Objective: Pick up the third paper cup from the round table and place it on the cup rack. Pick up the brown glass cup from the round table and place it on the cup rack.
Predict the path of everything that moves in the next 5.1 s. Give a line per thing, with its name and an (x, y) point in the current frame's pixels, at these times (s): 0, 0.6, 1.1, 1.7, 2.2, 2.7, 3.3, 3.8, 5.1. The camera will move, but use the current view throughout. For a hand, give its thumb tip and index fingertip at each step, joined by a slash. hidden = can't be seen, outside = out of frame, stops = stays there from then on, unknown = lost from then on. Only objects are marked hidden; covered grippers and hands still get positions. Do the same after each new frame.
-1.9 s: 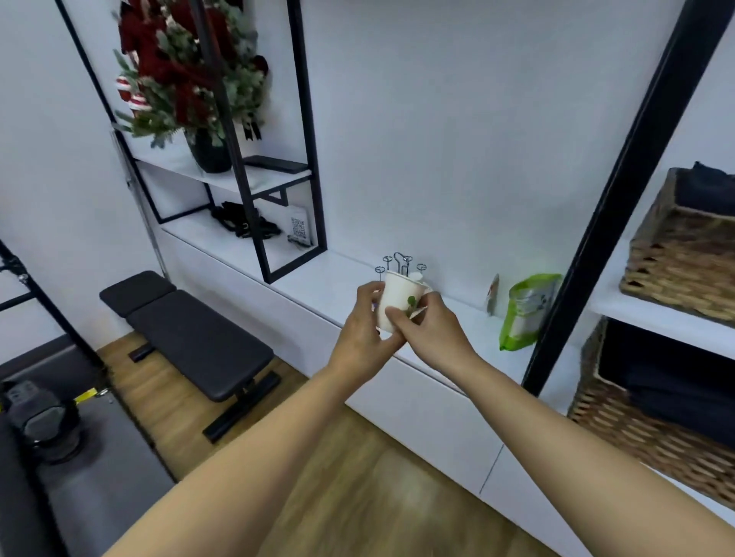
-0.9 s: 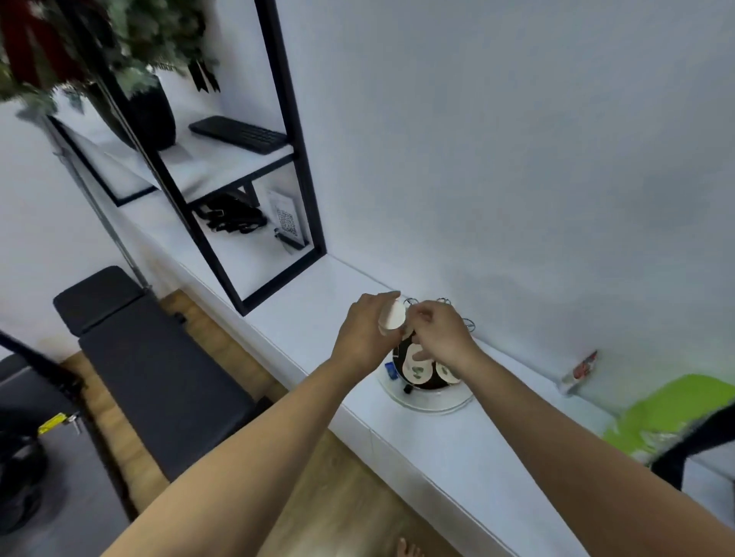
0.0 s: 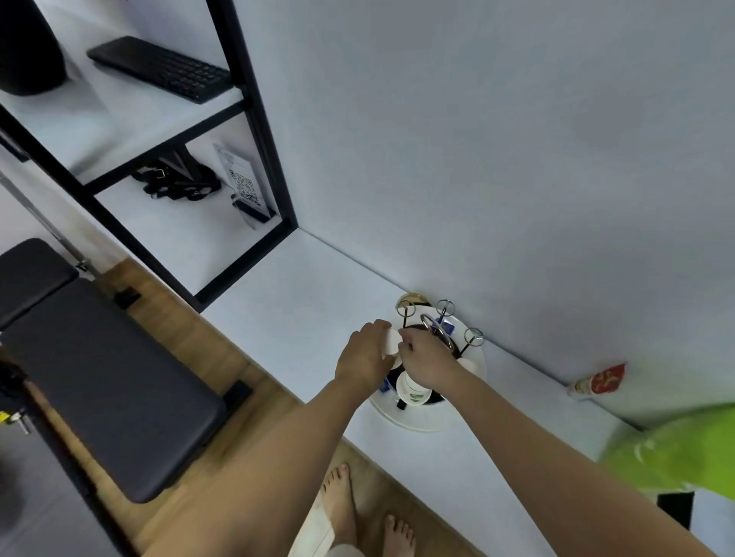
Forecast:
left hand: (391, 355)/(388, 327) (388, 343)/(385, 300) (365, 139)/(356, 95) (244, 137)/(234, 105) unknown
right hand: (405, 343)/(397, 352) (394, 323)/(394, 311) (398, 142)/(396, 113) (292, 138)/(289, 96) unknown

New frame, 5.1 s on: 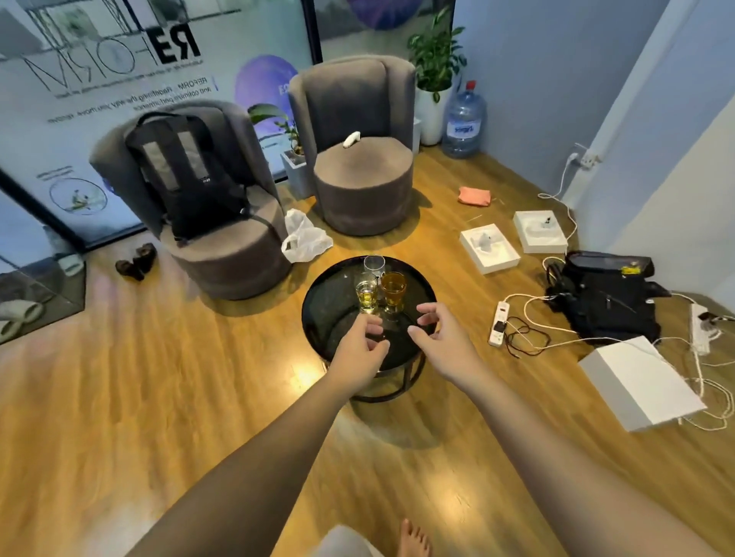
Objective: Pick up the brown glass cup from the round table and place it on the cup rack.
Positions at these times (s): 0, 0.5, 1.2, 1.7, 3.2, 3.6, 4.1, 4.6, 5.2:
brown glass cup: (394, 291) (394, 291) (395, 288) (437, 210) hidden hidden hidden hidden hidden
left hand: (387, 339)/(381, 319) (395, 298)/(384, 287) (400, 298)/(389, 284) (443, 228)/(429, 211) unknown
right hand: (409, 326)/(417, 307) (401, 282)/(414, 269) (388, 294)/(404, 274) (419, 213)/(447, 197) unknown

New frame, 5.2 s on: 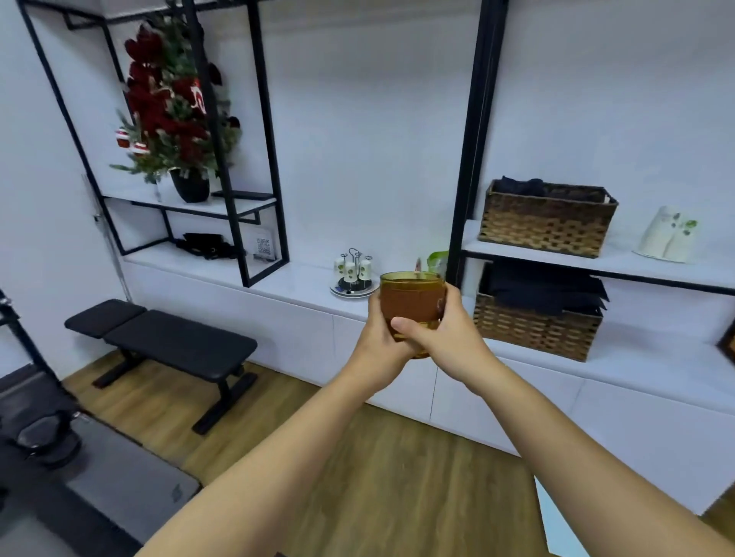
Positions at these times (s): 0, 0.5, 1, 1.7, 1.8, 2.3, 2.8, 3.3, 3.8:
brown glass cup: (412, 304) (434, 258) (387, 218) (361, 196) (360, 199) (368, 220) (371, 237) (372, 252) (372, 258)
left hand: (424, 342)/(402, 292) (448, 279)/(422, 247) (398, 234)/(378, 217) (364, 206)/(350, 196) (363, 203)/(350, 195) (375, 220)/(368, 215) (376, 242)/(371, 236) (373, 255)/(369, 251) (370, 260)/(368, 255)
right hand: (393, 319)/(426, 280) (426, 260)/(436, 252) (381, 219)/(390, 217) (369, 193)/(373, 198) (368, 195)/(372, 200) (373, 216)/(371, 218) (373, 232)/(371, 234) (372, 246)/(370, 249) (373, 255)/(370, 256)

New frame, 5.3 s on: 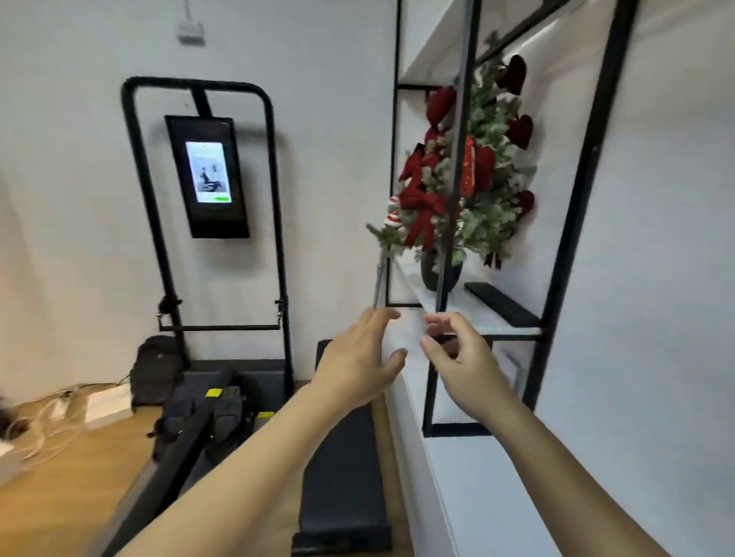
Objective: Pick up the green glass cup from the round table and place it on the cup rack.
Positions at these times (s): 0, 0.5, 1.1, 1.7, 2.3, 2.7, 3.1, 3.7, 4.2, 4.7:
left hand: (405, 347)/(398, 313) outside unknown
right hand: (423, 337)/(422, 319) outside unknown

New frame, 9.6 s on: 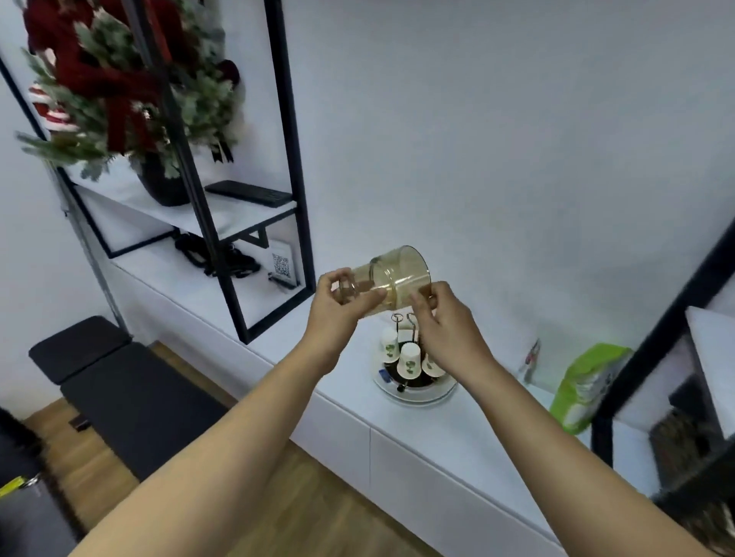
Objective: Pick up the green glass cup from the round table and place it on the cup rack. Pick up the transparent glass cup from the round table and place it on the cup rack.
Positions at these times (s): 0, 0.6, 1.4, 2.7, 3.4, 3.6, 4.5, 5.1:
green glass cup: (385, 281) (391, 261) (399, 298) (395, 310) (395, 310) (395, 310) hidden hidden
left hand: (386, 293)/(356, 275) (400, 271)/(383, 250) (403, 311)/(405, 295) (394, 235)/(398, 236) (369, 172)/(364, 154) (341, 174)/(336, 158) unknown
right hand: (413, 291)/(418, 300) (409, 259)/(410, 262) (401, 283)/(396, 293) (409, 226)/(404, 227) (382, 159)/(382, 150) (354, 165)/(351, 156) unknown

